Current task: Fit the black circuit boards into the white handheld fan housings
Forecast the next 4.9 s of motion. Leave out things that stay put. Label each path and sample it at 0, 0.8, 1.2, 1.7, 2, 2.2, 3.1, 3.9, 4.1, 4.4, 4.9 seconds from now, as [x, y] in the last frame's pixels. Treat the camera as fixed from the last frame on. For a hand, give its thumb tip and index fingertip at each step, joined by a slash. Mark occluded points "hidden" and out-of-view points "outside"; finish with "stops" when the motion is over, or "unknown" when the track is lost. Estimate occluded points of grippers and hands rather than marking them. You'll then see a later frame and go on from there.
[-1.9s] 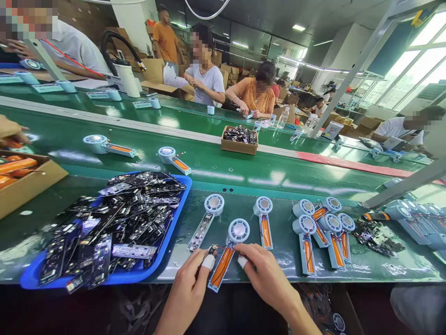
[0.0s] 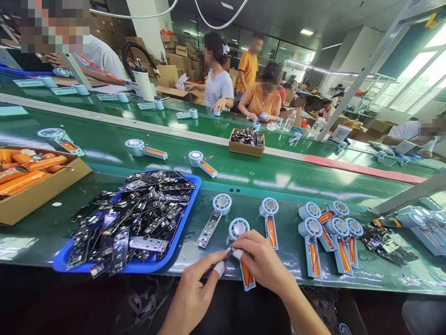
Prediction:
pale fan housing with orange battery: [242, 251] [242, 252] [243, 251] [243, 252] [242, 249] [243, 250] [243, 250] [244, 250] [239, 252] [231, 245] hidden
black circuit board: [219, 262] [226, 254] [220, 261] [220, 261] [219, 267] [220, 266] [225, 256] [258, 276] [251, 279] [254, 247] [257, 242]
left hand: [218, 265]/[229, 255] [217, 264]/[234, 243] [209, 274]/[233, 254] [216, 267]/[222, 249] [218, 268]/[227, 257] [219, 270]/[228, 257] [224, 266]/[232, 252] [233, 258]/[235, 251] [247, 263]/[246, 258] [233, 247]/[235, 238] unknown
right hand: [238, 249]/[228, 249] [245, 254]/[241, 261] [240, 247]/[231, 250] [240, 250]/[231, 254] [237, 253]/[228, 256] [239, 251]/[228, 251] [238, 250]/[229, 249] [244, 252]/[241, 252] [239, 261]/[238, 262] [244, 254]/[247, 239] [252, 245]/[248, 236]

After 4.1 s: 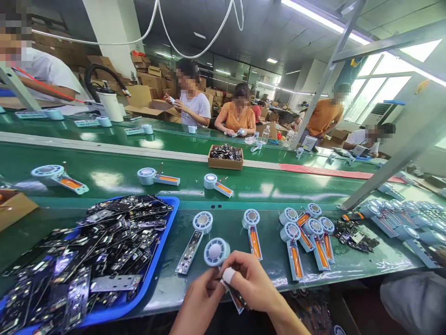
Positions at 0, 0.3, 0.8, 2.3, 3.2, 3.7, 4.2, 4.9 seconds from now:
pale fan housing with orange battery: [223, 268] [214, 262] hidden [217, 261] [223, 264] [225, 266] [214, 256] [228, 253]
black circuit board: [236, 292] [237, 259] [240, 254] [231, 283] [237, 281] [234, 271] [223, 287] [230, 278]
left hand: [232, 277]/[232, 274] [217, 264]/[219, 254] unknown
right hand: [223, 276]/[221, 278] [227, 268]/[230, 252] [236, 258]/[231, 249] [221, 291]/[226, 267] [239, 286]/[234, 264] [246, 282]/[236, 259] [218, 308]/[219, 255] [226, 303]/[230, 252]

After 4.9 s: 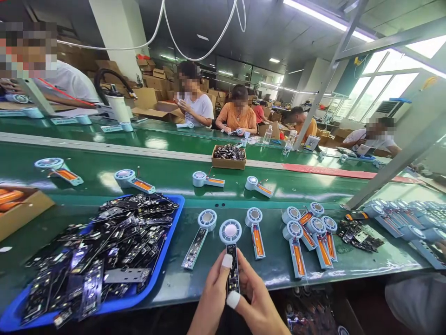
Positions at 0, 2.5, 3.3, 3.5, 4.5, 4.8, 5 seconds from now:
pale fan housing with orange battery: [231, 249] [318, 186] stops
pale fan housing with orange battery: [207, 181] [207, 181] [207, 180] [189, 192] [215, 254] [224, 249] [224, 249]
pale fan housing with orange battery: [258, 186] hidden [226, 171] [219, 178] [233, 229] stops
left hand: [229, 253]/[233, 252] [199, 244]/[207, 239] [201, 243]/[208, 242] [199, 247]/[207, 245] [136, 225]/[147, 224] [123, 223]/[116, 218] [129, 214]/[120, 217]

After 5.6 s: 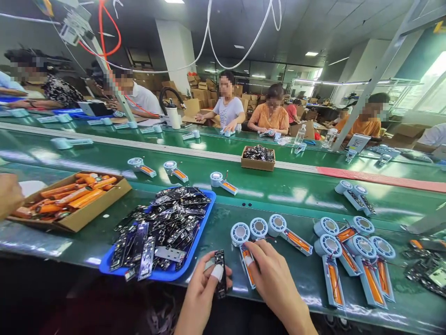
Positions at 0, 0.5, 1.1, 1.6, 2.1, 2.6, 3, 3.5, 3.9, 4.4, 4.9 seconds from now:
pale fan housing with orange battery: [244, 248] [239, 242] [234, 263] [232, 263] [230, 263] [231, 263] [231, 264] [231, 265] [228, 267] [222, 265] [222, 263]
black circuit board: [220, 273] [209, 265] [215, 272] [202, 270] [213, 268] [213, 273] [212, 274] [214, 272] [216, 273] [213, 269] [214, 270]
left hand: [222, 263]/[217, 254] [206, 263]/[214, 254] [221, 268]/[212, 292] [212, 271]/[214, 268] [227, 266]/[228, 268] [223, 269]/[227, 271] [219, 273]/[221, 283] [213, 274]/[220, 284] [213, 277]/[220, 289] [213, 270]/[221, 277] [211, 271]/[217, 265]
right hand: [254, 254]/[245, 248] [248, 246]/[241, 247] [241, 268]/[229, 270] [232, 267]/[221, 269] [233, 270]/[220, 262] [232, 267]/[219, 266] [234, 268]/[223, 270] [230, 269]/[226, 275] [230, 268]/[221, 270] [243, 259]/[236, 250] [252, 259]/[238, 253]

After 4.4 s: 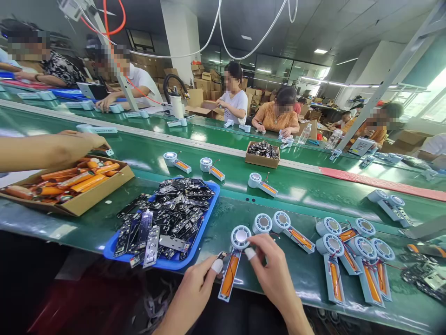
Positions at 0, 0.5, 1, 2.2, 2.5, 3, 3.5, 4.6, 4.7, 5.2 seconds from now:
black circuit board: [218, 261] [218, 261] [218, 262] [213, 276] [210, 271] [208, 270] [213, 267] [222, 272] [220, 270] [212, 277]
left hand: [219, 261]/[225, 268] [217, 262]/[221, 257] [216, 266]/[220, 263] [218, 271]/[227, 259] [218, 268]/[227, 261] [213, 268]/[221, 256] [205, 276]/[222, 254] [214, 281]/[226, 263] [214, 277]/[227, 263] [220, 273]/[232, 262]
right hand: [249, 252]/[242, 243] [258, 253]/[244, 246] [232, 258]/[220, 260] [234, 258]/[226, 265] [229, 260]/[224, 259] [233, 265]/[223, 256] [235, 266]/[229, 268] [232, 260]/[228, 269] [233, 258]/[225, 263] [233, 258]/[224, 263]

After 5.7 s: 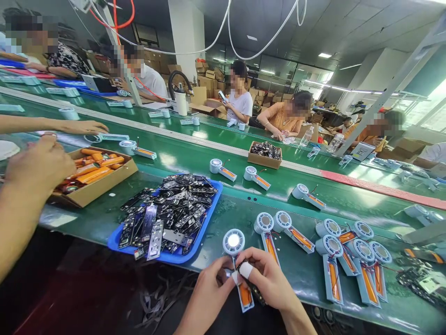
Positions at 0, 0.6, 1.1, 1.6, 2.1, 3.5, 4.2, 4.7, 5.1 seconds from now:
pale fan housing with orange battery: [238, 263] [227, 252] [227, 256] [231, 255] [232, 253] [232, 245] [230, 240] [238, 229] [238, 231]
black circuit board: [255, 290] [252, 253] [236, 272] [248, 273] [244, 264] [239, 258] [233, 258] [239, 240] [239, 242]
left hand: [239, 272]/[238, 264] [227, 255]/[227, 246] [228, 252]/[233, 248] [230, 257]/[228, 246] [225, 252]/[227, 244] unknown
right hand: [238, 268]/[235, 269] [254, 258]/[248, 249] [229, 273]/[238, 299] [244, 256]/[241, 277] [248, 272]/[244, 248] [245, 274]/[242, 241] [232, 276]/[235, 240] [245, 254]/[238, 233] [258, 262]/[248, 242]

